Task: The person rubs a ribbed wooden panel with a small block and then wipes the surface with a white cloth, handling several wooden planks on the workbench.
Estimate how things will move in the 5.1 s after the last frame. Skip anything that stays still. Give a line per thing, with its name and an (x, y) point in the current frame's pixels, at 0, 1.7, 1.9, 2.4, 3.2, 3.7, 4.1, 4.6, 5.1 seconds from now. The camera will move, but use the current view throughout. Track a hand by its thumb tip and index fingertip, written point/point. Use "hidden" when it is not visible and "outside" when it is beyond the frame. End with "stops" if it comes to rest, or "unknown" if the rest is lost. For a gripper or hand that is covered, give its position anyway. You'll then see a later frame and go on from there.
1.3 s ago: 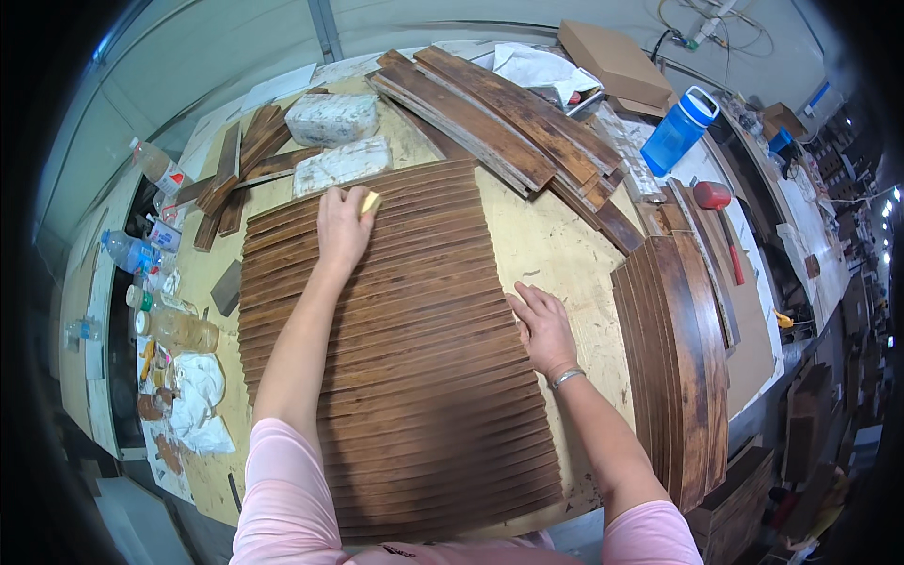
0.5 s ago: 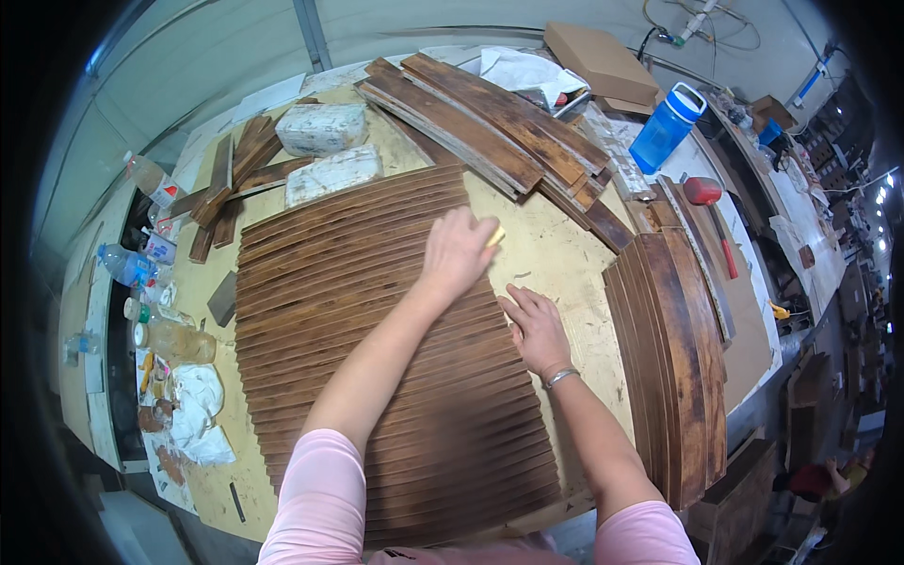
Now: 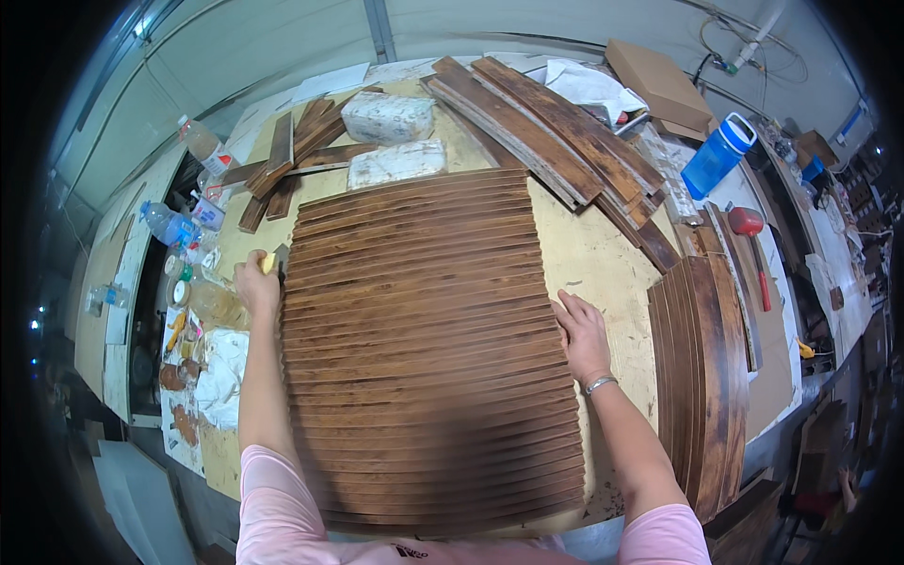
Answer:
small yellow block: (268, 263) (285, 267) (340, 276) (275, 293) (535, 271) (525, 212) (506, 168) (464, 173) (366, 185)
left hand: (280, 262)/(269, 249) (295, 277)/(292, 260) (333, 286)/(338, 266) (272, 300)/(273, 281) (523, 283)/(538, 265) (499, 203)/(508, 191) (492, 170)/(505, 161) (452, 179)/(458, 166) (364, 192)/(364, 176)

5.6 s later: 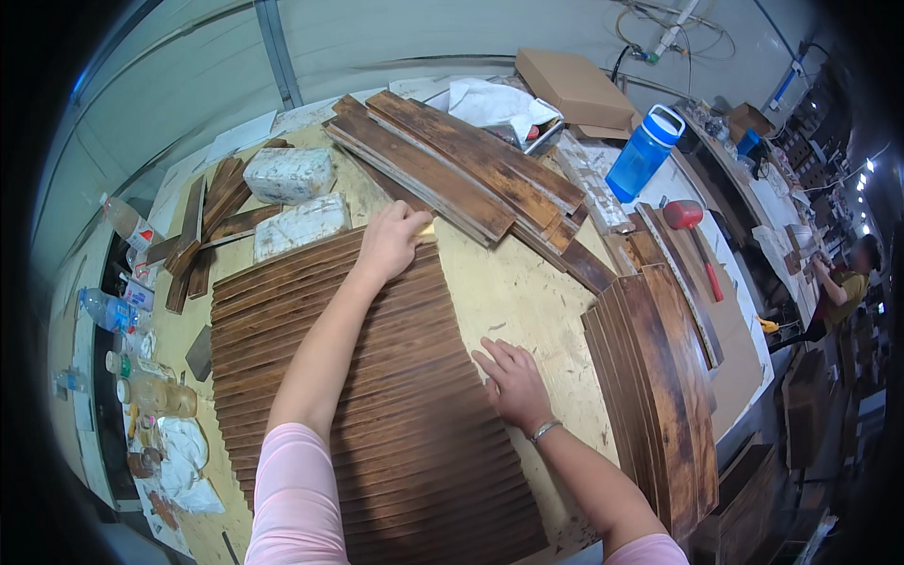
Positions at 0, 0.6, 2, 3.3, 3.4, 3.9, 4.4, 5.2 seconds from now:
small yellow block: (425, 229) (271, 280) (284, 279) (187, 301) (206, 296) (278, 346) (282, 376) (282, 376)
dark-stained wooden plank: hidden hidden hidden hidden hidden hidden (317, 272) (288, 273)
left hand: (406, 228)/(418, 210) (258, 284)/(270, 267) (281, 283)/(284, 265) (195, 312)/(195, 295) (206, 307)/(204, 289) (289, 349)/(282, 328) (216, 313)/(221, 307) (164, 290)/(166, 279)
right hand: (492, 379)/(477, 352) (494, 376)/(475, 351) (495, 375)/(478, 350) (505, 372)/(486, 349) (508, 372)/(489, 350) (508, 370)/(492, 349) (425, 237)/(436, 240) (475, 235)/(478, 235)

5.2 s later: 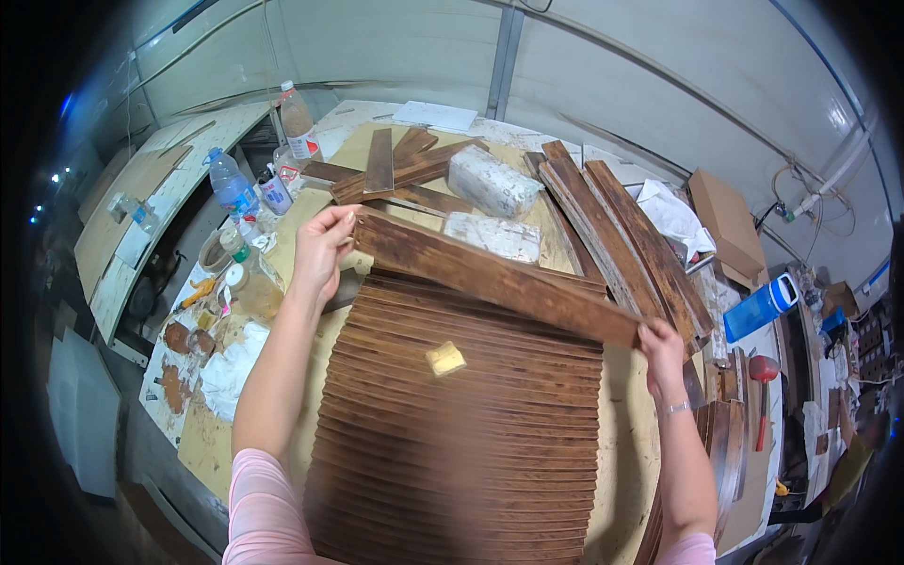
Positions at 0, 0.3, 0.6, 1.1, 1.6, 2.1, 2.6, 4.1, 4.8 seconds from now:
small yellow block: (445, 359) (445, 359) (445, 359) (445, 359) (445, 359) (445, 359) (445, 359) (448, 341) (533, 280)
dark-stained wooden plank: (497, 280) (520, 357) (533, 396) (539, 440) (444, 258) (371, 168) (381, 171) (382, 140) (382, 140)
left hand: (353, 216)/(360, 208) (382, 285)/(386, 264) (413, 355)/(399, 320) (401, 414)/(416, 412) (298, 336)/(315, 322) (308, 197)/(317, 196) (329, 191)/(338, 198) (437, 351)/(439, 326) (529, 289)/(517, 273)
right hand: (639, 326)/(641, 326) (668, 418)/(665, 421) (676, 447)/(671, 449) (693, 445)/(685, 450) (636, 425)/(631, 428) (606, 456)/(615, 440) (605, 458)/(615, 442) (608, 451)/(616, 435) (593, 367)/(603, 349)

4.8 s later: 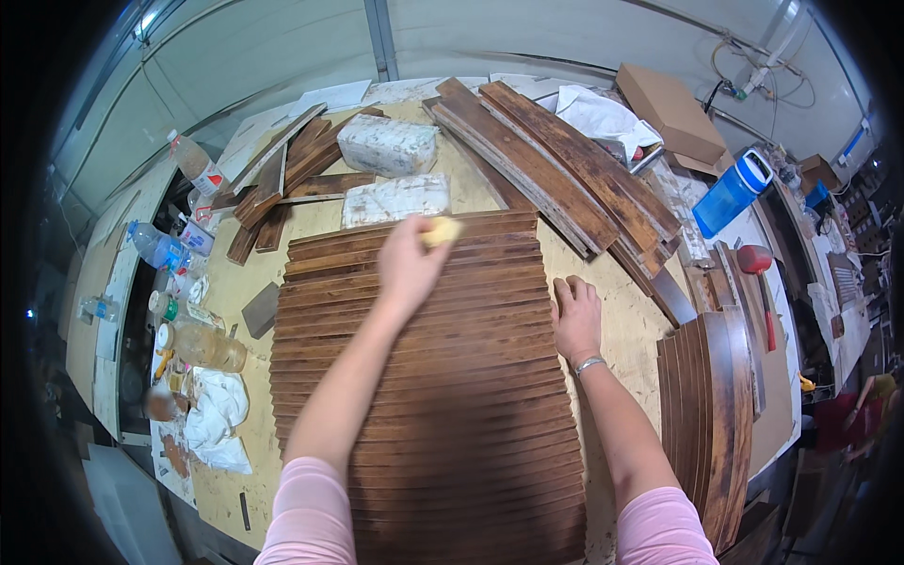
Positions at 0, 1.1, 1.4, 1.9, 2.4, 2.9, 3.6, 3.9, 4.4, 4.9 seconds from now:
small yellow block: (441, 232) (394, 229) (390, 232) (395, 229) (382, 223) (385, 235) (268, 245) (288, 240) (489, 218) (512, 194)
left hand: (446, 242)/(428, 230) (392, 240)/(385, 215) (390, 244)/(382, 217) (386, 239)/(403, 223) (371, 237)/(393, 223) (370, 247)/(393, 236) (261, 252)/(265, 233) (286, 248)/(283, 231) (488, 226)/(487, 206) (501, 202)/(507, 187)
right hand: (552, 305)/(558, 282) (492, 248)/(512, 210) (490, 217)/(498, 215) (493, 219)/(500, 217) (493, 217)/(500, 216) (493, 217)/(499, 216) (495, 216)/(502, 216) (494, 217)/(501, 216) (532, 209)/(531, 199) (552, 311)/(556, 287)

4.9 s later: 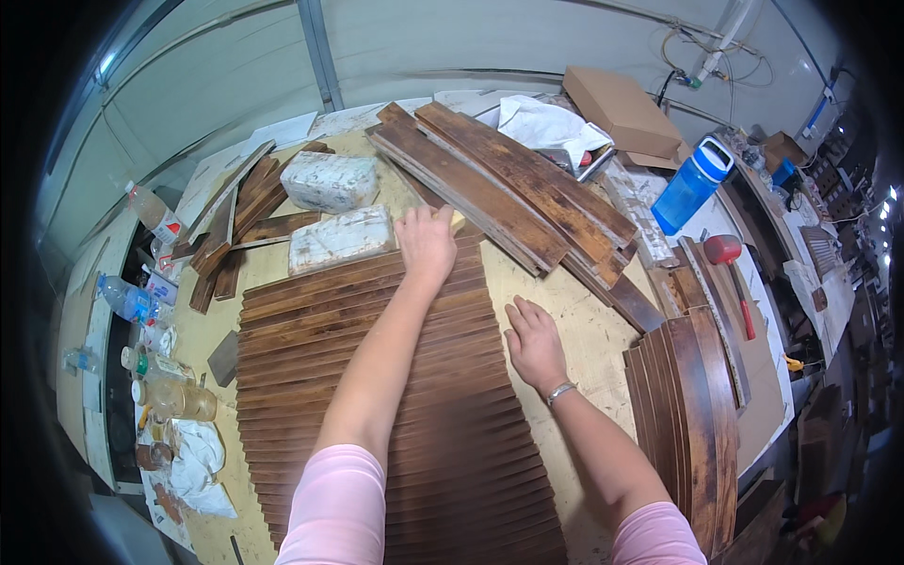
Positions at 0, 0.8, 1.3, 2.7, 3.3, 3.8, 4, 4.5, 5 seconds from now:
small yellow block: (455, 219) (456, 219) (465, 225) (329, 268) (409, 237) (386, 258) (415, 247) (470, 233) (240, 359)
left hand: (445, 228)/(450, 211) (452, 232)/(468, 220) (460, 237)/(473, 221) (325, 278)/(322, 262) (405, 250)/(415, 236) (388, 265)/(384, 242) (410, 254)/(411, 232) (458, 244)/(466, 223) (247, 364)/(238, 347)
right hand: (510, 333)/(511, 308) (508, 331)/(512, 306) (508, 331)/(510, 306) (515, 330)/(516, 304) (511, 330)/(514, 306) (506, 289)/(505, 276) (490, 242)/(484, 233) (482, 250)/(476, 239) (504, 289)/(504, 276)

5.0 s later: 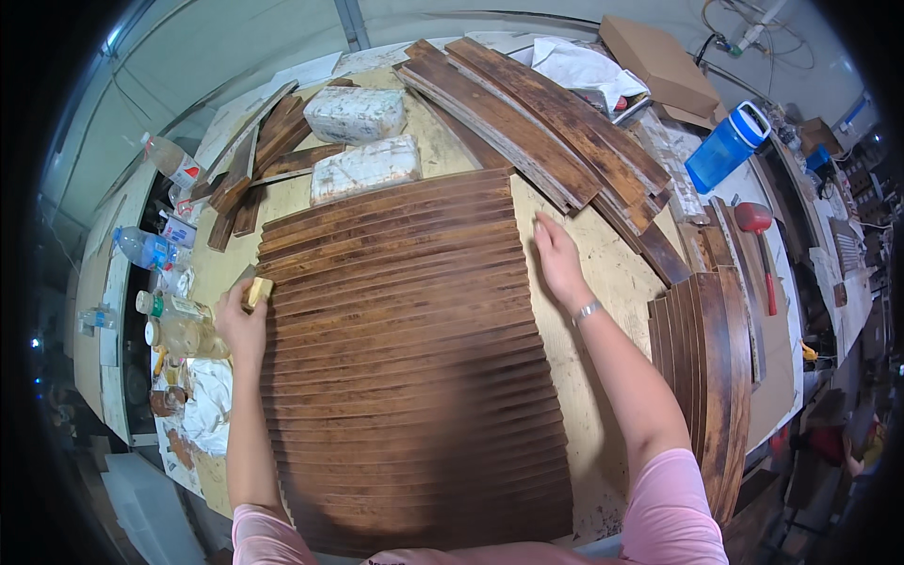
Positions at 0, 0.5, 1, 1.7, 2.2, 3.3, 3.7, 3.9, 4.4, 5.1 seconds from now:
small yellow block: (258, 291) (475, 238) (388, 252) (264, 300) (537, 244) (487, 408) (386, 427) (503, 401) (272, 419) (548, 411)
left hand: (265, 296)/(257, 280) (455, 250)/(466, 230) (358, 256)/(378, 237) (262, 311)/(260, 285) (523, 263)/(544, 249) (473, 423)/(485, 401) (381, 433)/(395, 413) (480, 415)/(494, 393) (277, 423)/(270, 402) (522, 418)/(534, 396)
right hand: (535, 226)/(535, 214) (544, 304)/(549, 277) (544, 301)/(550, 275) (542, 299)/(547, 272) (537, 300)/(543, 273) (562, 394)/(554, 370) (559, 407)/(550, 390) stops

